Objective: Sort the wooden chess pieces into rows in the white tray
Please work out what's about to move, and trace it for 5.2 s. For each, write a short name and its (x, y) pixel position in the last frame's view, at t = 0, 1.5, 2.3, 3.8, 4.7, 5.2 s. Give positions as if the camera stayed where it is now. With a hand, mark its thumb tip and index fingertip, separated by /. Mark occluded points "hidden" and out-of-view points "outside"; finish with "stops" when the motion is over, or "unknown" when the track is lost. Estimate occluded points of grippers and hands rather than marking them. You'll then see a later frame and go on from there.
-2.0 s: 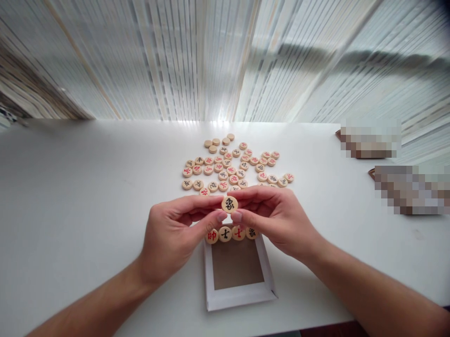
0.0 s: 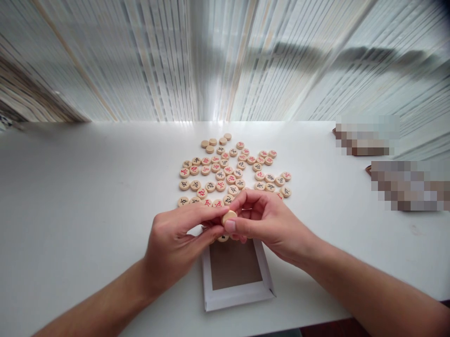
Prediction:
round wooden chess piece with black 象 character: (229, 220) (227, 211) (225, 214) (224, 222) (254, 229) (250, 232)
left hand: (228, 226)/(237, 211) (225, 222)/(228, 202) (233, 222)/(231, 212) (224, 210)/(236, 228) (198, 196)/(210, 201) (198, 199)/(210, 203)
right hand: (224, 237)/(230, 217) (223, 224)/(223, 207) (227, 218)/(219, 209) (226, 233)/(217, 219) (258, 234)/(254, 231) (255, 236)/(254, 233)

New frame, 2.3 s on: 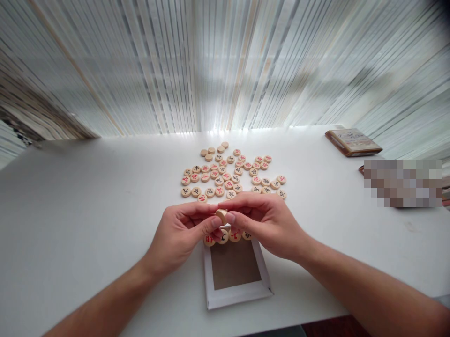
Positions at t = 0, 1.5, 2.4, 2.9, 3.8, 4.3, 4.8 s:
round wooden chess piece with black 象 character: (222, 216) (221, 223) (251, 230) (248, 233) stops
left hand: (230, 223)/(228, 215) (220, 212)/(233, 228) (198, 201)/(209, 206) (198, 203)/(209, 207) (182, 189)/(190, 193) (191, 193)/(192, 194) (195, 194)/(194, 197)
right hand: (223, 219)/(216, 211) (223, 233)/(215, 220) (255, 234)/(252, 232) (253, 237)/(252, 234) (260, 199)/(264, 205) (269, 181)/(272, 189) (276, 172)/(275, 178)

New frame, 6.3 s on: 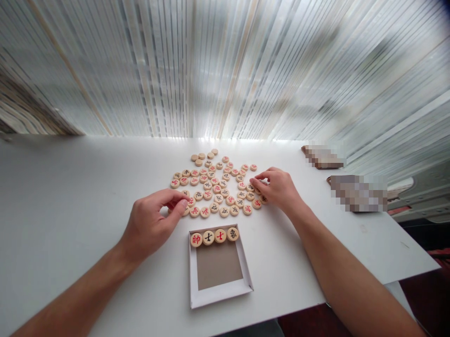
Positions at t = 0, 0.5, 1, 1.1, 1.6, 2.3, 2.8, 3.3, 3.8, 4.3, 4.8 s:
round wooden chess piece with red 相 character: (253, 181) (260, 171) (204, 212) (206, 215) (212, 217) (211, 220) (214, 221) (213, 215) (213, 217) (219, 223) (218, 226)
left hand: (187, 201)/(188, 203) (188, 202)/(190, 205) (204, 215)/(206, 210) (208, 219)/(210, 212) (212, 222)/(215, 212) (210, 222)/(216, 216) (213, 225)/(222, 215) (214, 223)/(218, 205) (213, 225)/(215, 209) (216, 234)/(225, 220) (214, 236)/(220, 221)
right hand: (251, 179)/(254, 182) (254, 167)/(254, 171) (202, 221)/(208, 211) (206, 222)/(209, 214) (211, 227)/(213, 216) (209, 227)/(213, 220) (211, 223)/(220, 219) (213, 217)/(215, 209) (214, 232)/(212, 213) (214, 244)/(220, 224) (215, 247)/(218, 223)

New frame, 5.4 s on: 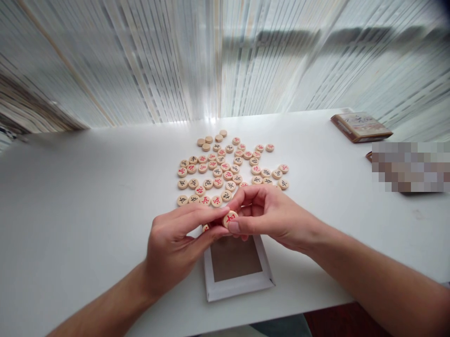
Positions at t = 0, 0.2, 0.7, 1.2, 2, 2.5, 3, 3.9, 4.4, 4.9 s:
round wooden chess piece with red 相 character: (231, 220) (232, 220) (232, 219) (228, 220) (229, 222) (229, 222) (230, 225) (228, 222) (224, 210) (224, 210)
left hand: (228, 227)/(238, 212) (227, 226)/(240, 214) (228, 227)/(237, 211) (232, 231)/(237, 212) (233, 234)/(236, 214) (232, 236)/(232, 214) (234, 237)/(235, 218) (232, 234)/(232, 214) (218, 218)/(224, 206) (218, 221)/(222, 209)
right hand: (228, 243)/(230, 216) (226, 244)/(234, 224) (224, 247)/(229, 217) (224, 235)/(234, 227) (227, 234)/(232, 229) (230, 250)/(230, 228) (226, 238)/(233, 232) (225, 241)/(229, 229) (220, 232)/(223, 214) (221, 231)/(220, 210)

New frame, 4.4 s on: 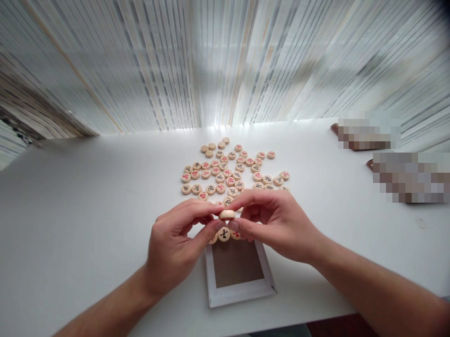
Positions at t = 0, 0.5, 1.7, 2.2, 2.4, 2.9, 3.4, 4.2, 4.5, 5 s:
round wooden chess piece with red 相 character: (227, 215) (227, 215) (225, 212) (226, 214) (227, 214) (228, 217) (229, 220) (230, 221) stops
left hand: (222, 223)/(227, 211) (221, 226)/(226, 214) (225, 218)/(229, 201) (221, 215)/(227, 209) (224, 222)/(227, 205) (228, 227)/(229, 208) (229, 229)/(230, 212) (231, 232)/(230, 214) (234, 236)/(234, 217) (230, 230)/(232, 214)
right hand: (223, 236)/(226, 219) (225, 235)/(223, 215) (228, 221)/(222, 208) (227, 231)/(226, 214) (225, 224)/(227, 216) (230, 242)/(231, 218) (227, 243)/(231, 221) (229, 243)/(230, 224) (227, 244)/(236, 228) (226, 241)/(233, 226)

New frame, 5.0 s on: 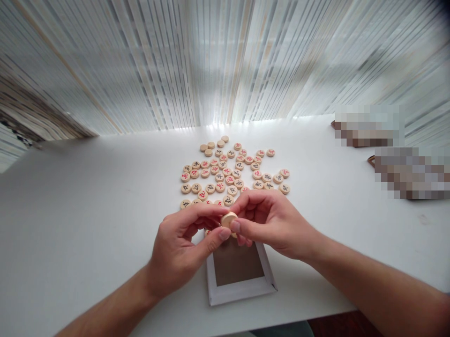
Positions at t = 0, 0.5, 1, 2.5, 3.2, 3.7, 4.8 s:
round wooden chess piece with red 相 character: (229, 222) (223, 213) (219, 212) (214, 255) (210, 253) (209, 254) (211, 251)
left hand: (229, 229)/(231, 213) (225, 220)/(221, 206) (226, 222)/(215, 210) (206, 199)/(211, 210) (208, 200)/(213, 211) (209, 200)/(213, 211) (190, 185)/(193, 192)
right hand: (224, 240)/(231, 225) (227, 221)/(216, 212) (223, 223)/(219, 212) (218, 259)/(219, 262) (219, 256)/(218, 259) (217, 257)/(223, 261) (267, 157)/(264, 158)

